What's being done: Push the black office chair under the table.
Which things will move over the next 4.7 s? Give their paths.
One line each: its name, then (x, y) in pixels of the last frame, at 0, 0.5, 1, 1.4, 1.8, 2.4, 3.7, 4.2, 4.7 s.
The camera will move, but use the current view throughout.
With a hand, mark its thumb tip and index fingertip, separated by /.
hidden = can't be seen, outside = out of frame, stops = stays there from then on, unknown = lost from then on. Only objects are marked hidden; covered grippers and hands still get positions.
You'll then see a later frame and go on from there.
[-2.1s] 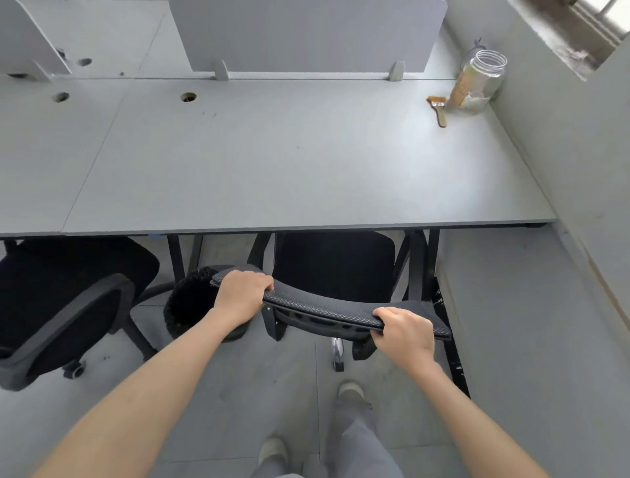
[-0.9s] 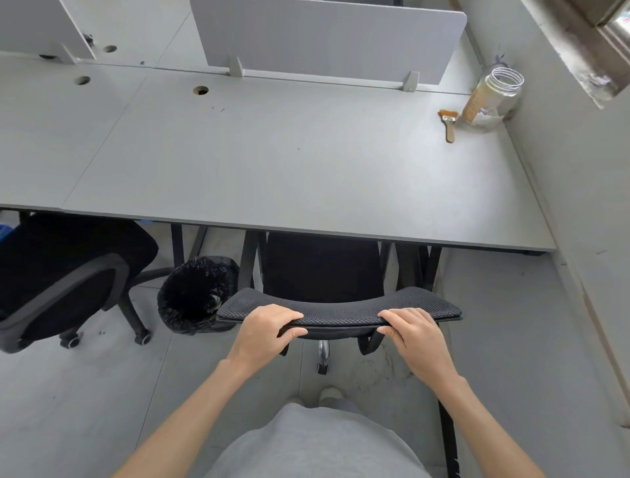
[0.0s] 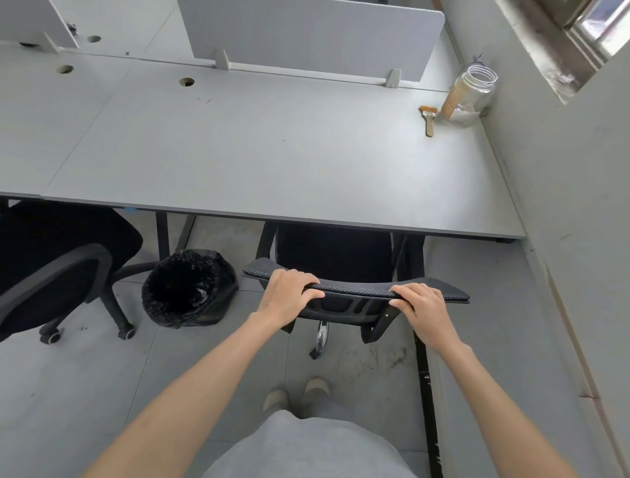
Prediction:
black office chair with chrome base: (340, 281) (333, 291) (332, 291) (330, 290) (332, 291) (335, 280) stops
left hand: (323, 286)/(319, 279) (317, 311)/(311, 299) (301, 310)/(299, 303) (294, 312)/(295, 303) (296, 309)/(298, 300) outside outside outside outside
right hand: (394, 301)/(394, 292) (389, 318)/(389, 309) (423, 320)/(418, 307) (419, 324)/(414, 309) (413, 325)/(411, 304) (202, 394)/(180, 398) outside outside outside

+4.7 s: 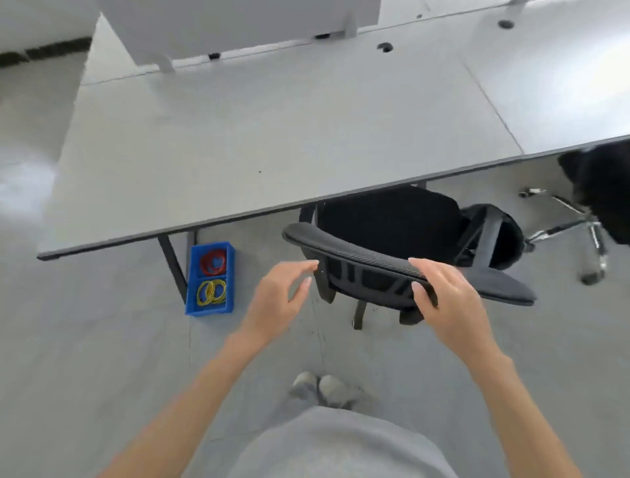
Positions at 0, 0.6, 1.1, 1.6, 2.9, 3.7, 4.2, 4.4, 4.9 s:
black mesh office chair: (389, 251) (387, 249) (382, 271) (358, 267) (333, 259) (333, 263) (348, 237) stops
left hand: (309, 279)/(316, 265) (353, 255)/(349, 249) (333, 297)/(328, 293) (322, 299)/(316, 294) (310, 303)/(306, 289) (309, 326)/(312, 309) (223, 428)/(226, 414) outside outside
right hand: (417, 283)/(413, 262) (455, 299)/(456, 284) (460, 341)/(455, 326) (444, 316)/(436, 298) (424, 290)/(409, 275) (427, 290)/(419, 279) (278, 375)/(256, 358) (224, 422)/(203, 413) (80, 389)/(53, 396)

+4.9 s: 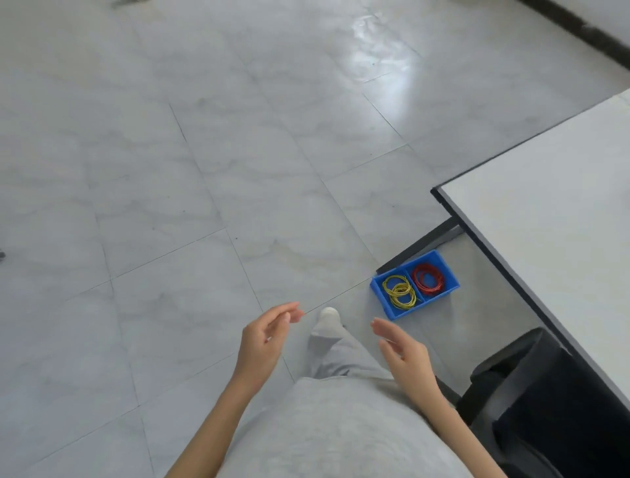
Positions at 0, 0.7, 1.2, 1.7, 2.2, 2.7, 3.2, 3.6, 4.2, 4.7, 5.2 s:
left hand: (286, 317)/(300, 308) (286, 66)/(292, 62) outside outside outside outside outside outside outside outside outside
right hand: (381, 342)/(370, 322) (359, 97)/(353, 85) (427, 43)/(429, 31) outside outside outside outside outside outside outside outside

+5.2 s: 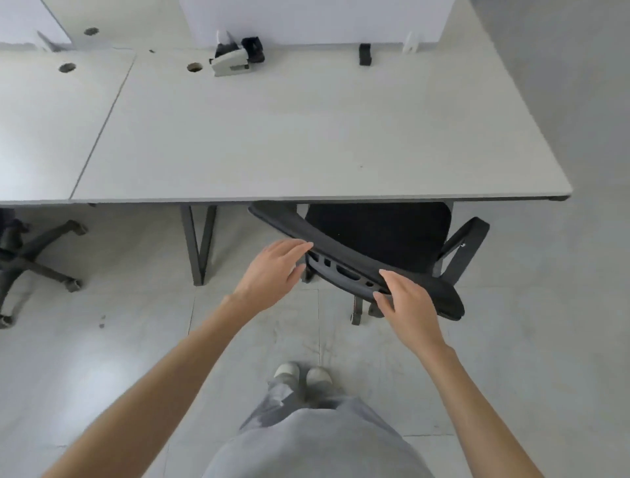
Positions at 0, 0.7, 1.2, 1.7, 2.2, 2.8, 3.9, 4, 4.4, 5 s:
black office chair with dark backrest: (369, 254) (366, 259) (341, 270) (331, 277) (332, 274) (335, 276) (258, 264) stops
left hand: (302, 262)/(309, 241) (285, 248)/(289, 250) (284, 352)/(283, 345) (285, 381)/(283, 361) (277, 370)/(276, 351) (259, 384)/(267, 360) outside outside outside outside
right hand: (376, 292)/(380, 273) (385, 306)/(384, 285) (415, 354)/(405, 336) (393, 383)/(398, 362) (385, 379)/(392, 359) (373, 382)/(369, 357) outside outside outside outside

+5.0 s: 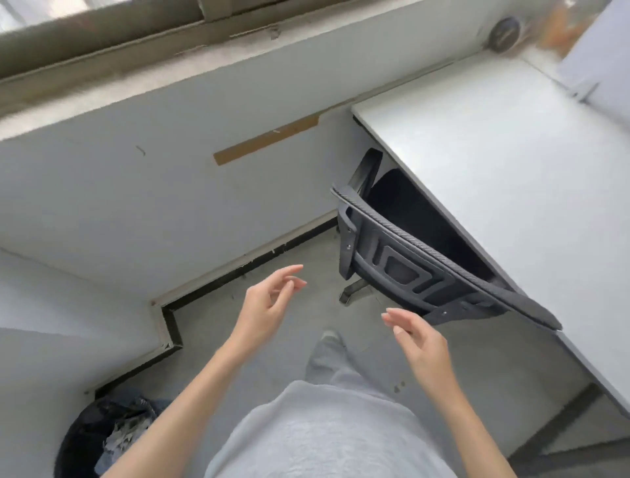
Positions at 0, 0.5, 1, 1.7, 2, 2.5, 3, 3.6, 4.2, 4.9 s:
black office chair with grey mesh: (418, 251) (404, 259) (406, 264) (402, 295) (410, 297) (426, 305) (431, 310) (426, 328) (399, 342) (460, 334)
left hand: (291, 283)/(305, 269) (399, 233)/(387, 224) (378, 233)/(370, 225) (346, 236)/(356, 225) (361, 241)/(366, 230) (393, 287)/(382, 267) (388, 305)/(393, 288) (368, 279)/(379, 268) (325, 327)/(323, 308) (414, 344)/(417, 326)
right hand: (394, 330)/(384, 314) (505, 276)/(492, 296) (474, 286)/(459, 312) (373, 314)/(396, 333) (395, 352)/(415, 341) (455, 397)/(472, 380) (463, 418)/(478, 406) (382, 408)/(403, 406) outside/(394, 444) (561, 468)/(555, 441)

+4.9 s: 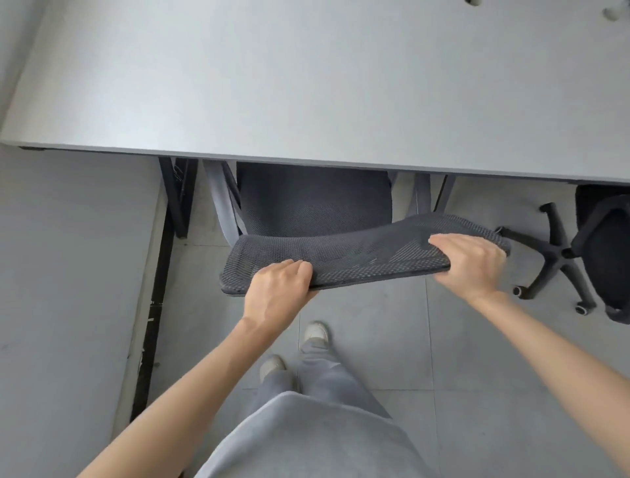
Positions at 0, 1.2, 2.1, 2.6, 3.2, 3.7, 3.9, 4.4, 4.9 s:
black office chair with dark backrest: (600, 246) (600, 246) (600, 246) (600, 246) (600, 246) (600, 246) (600, 246) outside outside
black office chair with grey mesh: (330, 232) (302, 203) (384, 202) stops
left hand: (308, 297)/(295, 289) (246, 183)/(242, 175) (416, 389)/(427, 392) (607, 442)/(628, 461) outside outside outside outside outside
right hand: (442, 262)/(428, 247) (363, 200)/(365, 184) (410, 470)/(427, 455) outside outside outside outside outside outside

